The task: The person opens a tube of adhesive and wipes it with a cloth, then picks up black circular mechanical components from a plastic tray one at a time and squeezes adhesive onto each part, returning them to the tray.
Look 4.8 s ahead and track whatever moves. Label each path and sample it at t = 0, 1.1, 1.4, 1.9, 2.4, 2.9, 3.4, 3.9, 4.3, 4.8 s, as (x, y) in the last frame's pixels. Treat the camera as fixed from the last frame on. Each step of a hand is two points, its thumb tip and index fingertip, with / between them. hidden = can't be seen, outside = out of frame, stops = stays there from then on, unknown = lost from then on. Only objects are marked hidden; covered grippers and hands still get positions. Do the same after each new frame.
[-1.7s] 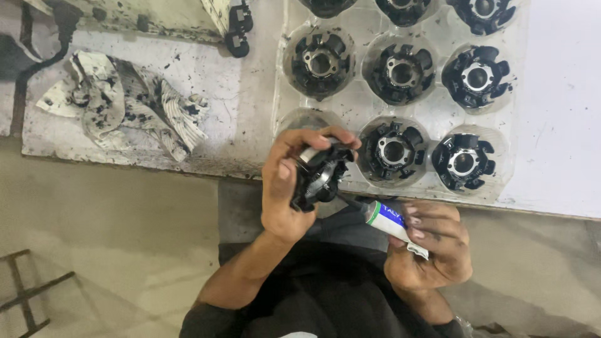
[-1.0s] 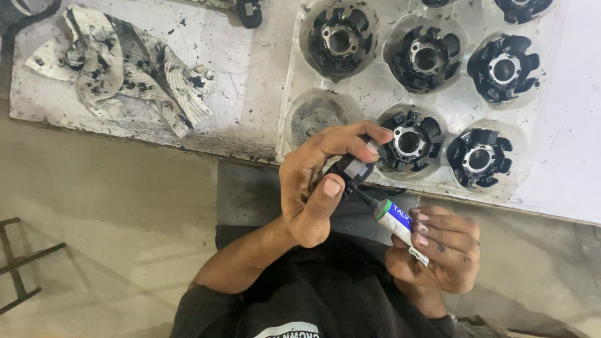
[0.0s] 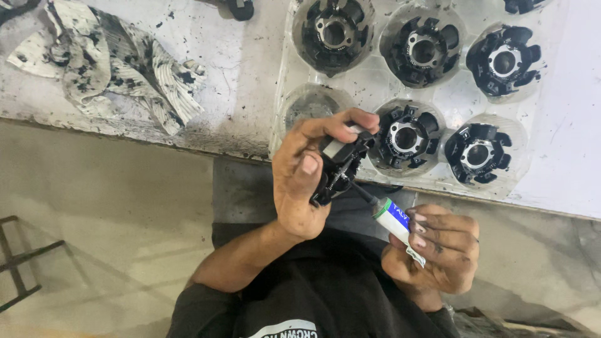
white and blue adhesive tube: (393, 221) (400, 221) (403, 216) (459, 199) (452, 181) (417, 192) (397, 215) (389, 215) stops
black circular stator: (342, 167) (337, 163) (330, 162) (318, 120) stops
black circular stator: (333, 34) (333, 34) (333, 34) (333, 34) (332, 59) (316, 131) (318, 152) (326, 164) (336, 157) (332, 160)
left hand: (307, 159)/(344, 143) (296, 141)/(332, 121) (280, 138)/(324, 123) (324, 98)/(336, 78) (358, 90)/(330, 59) (296, 171)/(284, 85) (294, 167)/(331, 124) (323, 176)/(357, 139) (325, 167)/(358, 142) (302, 160)/(341, 136)
right hand: (390, 231)/(418, 238) (408, 231)/(429, 242) (414, 229)/(439, 231) (486, 208)/(489, 198) (466, 193)/(480, 184) (427, 205)/(443, 200) (408, 218)/(432, 228) (394, 224)/(416, 234) (394, 224)/(418, 238) (397, 227)/(421, 240)

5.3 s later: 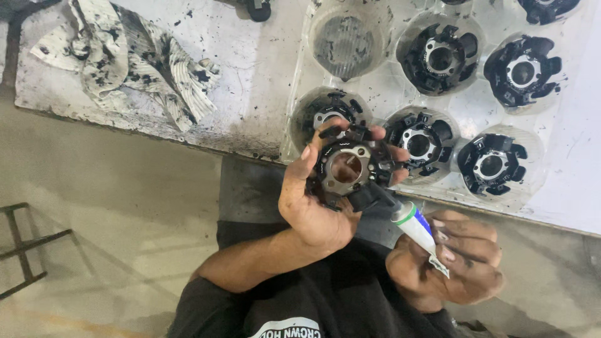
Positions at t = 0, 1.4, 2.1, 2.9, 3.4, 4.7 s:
white and blue adhesive tube: (416, 226) (443, 241) (474, 217) (415, 238) (404, 245) (419, 231)
black circular stator: (348, 168) hidden (347, 37) stops
black circular stator: (439, 59) (439, 59) (443, 61) (348, 180) (359, 198) (345, 177)
right hand: (421, 235)/(454, 251) (464, 262)/(490, 263) (497, 227)/(511, 224) (420, 252)/(453, 261) (411, 252)/(432, 270) (422, 249)/(457, 261)

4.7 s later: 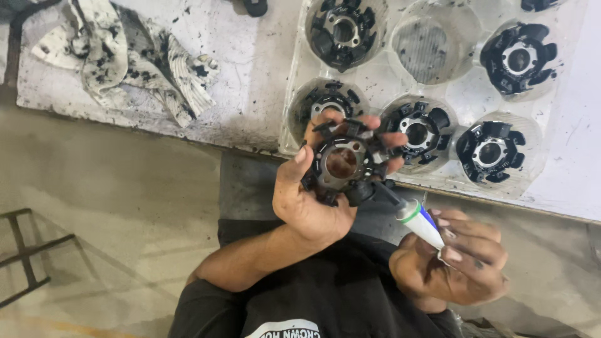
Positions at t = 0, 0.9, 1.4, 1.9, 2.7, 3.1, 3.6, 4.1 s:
white and blue adhesive tube: (420, 223) (405, 218) (464, 218) (443, 213) (487, 226) (481, 209) (410, 222) (421, 240)
black circular stator: (343, 163) (349, 161) (383, 87) (403, 67) (427, 44) stops
black circular stator: (416, 134) (416, 134) (416, 134) (416, 134) (418, 140) (435, 188) (377, 150) (415, 180)
left hand: (299, 152)/(337, 127) (306, 135)/(349, 126) (337, 43)/(384, 54) unknown
right hand: (423, 241)/(459, 252) (410, 230)/(441, 249) (477, 228)/(510, 247) (459, 228)/(487, 242) (510, 243)/(528, 242) (494, 228)/(506, 225) (420, 232)/(439, 232) (426, 247)/(456, 251)

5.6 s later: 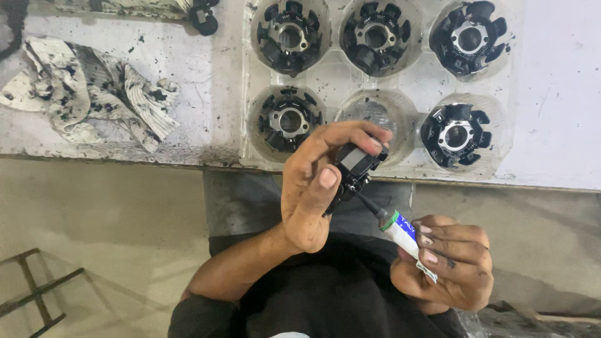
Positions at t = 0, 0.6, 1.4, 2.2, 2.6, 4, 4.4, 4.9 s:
white and blue adhesive tube: (403, 235) (411, 230) (410, 239) (445, 260) (461, 255) (494, 240) (480, 238) (476, 239)
black circular stator: (353, 172) (345, 175) (346, 177) (375, 136) hidden (372, 134) stops
left hand: (326, 172)/(365, 151) (307, 156)/(344, 131) (302, 149)/(350, 138) (372, 105)/(380, 94) (388, 138)/(418, 108) (417, 58)/(415, 33) unknown
right hand: (406, 240)/(428, 248) (413, 235)/(444, 251) (419, 246)/(447, 259) (463, 283)/(493, 282) (477, 276)/(508, 277) (517, 253)/(537, 258) (501, 255)/(524, 255) (497, 257)/(520, 257)

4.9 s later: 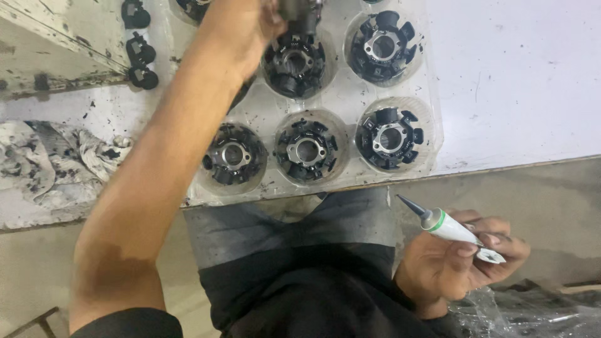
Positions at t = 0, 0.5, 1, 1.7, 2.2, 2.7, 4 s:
white and blue adhesive tube: (449, 228) (389, 201) (384, 202) (381, 211) (388, 213) (390, 216) (376, 230)
stator with copper coils and cable: hidden (286, 120) (306, 154) (318, 156) (319, 161) (319, 160) (313, 165)
right hand: (469, 243)/(493, 238) (397, 217)/(436, 214) (386, 203)/(419, 216) (383, 214)/(408, 226) (392, 218)/(416, 230) (396, 221)/(419, 229) (382, 245)/(416, 253)

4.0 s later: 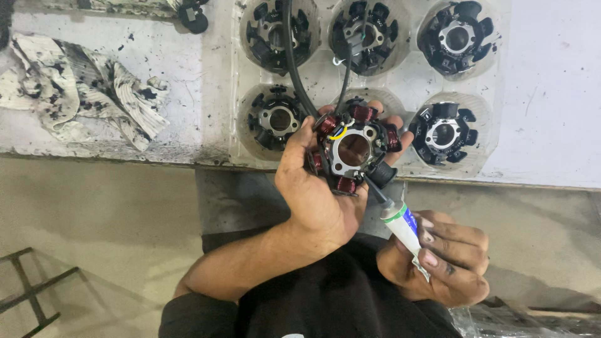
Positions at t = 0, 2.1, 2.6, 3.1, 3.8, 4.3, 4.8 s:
white and blue adhesive tube: (402, 226) (455, 247) (440, 237) (435, 235) (472, 209) (412, 203) (395, 234)
black circular stator: (456, 38) (456, 38) (456, 38) (434, 68) (401, 113) (288, 127) (329, 169)
right hand: (408, 241)/(438, 254) (462, 257)/(491, 273) (444, 250)/(474, 265) (444, 249)/(472, 258) (489, 227)/(500, 215) (434, 223)/(437, 206) (411, 236)/(435, 241)

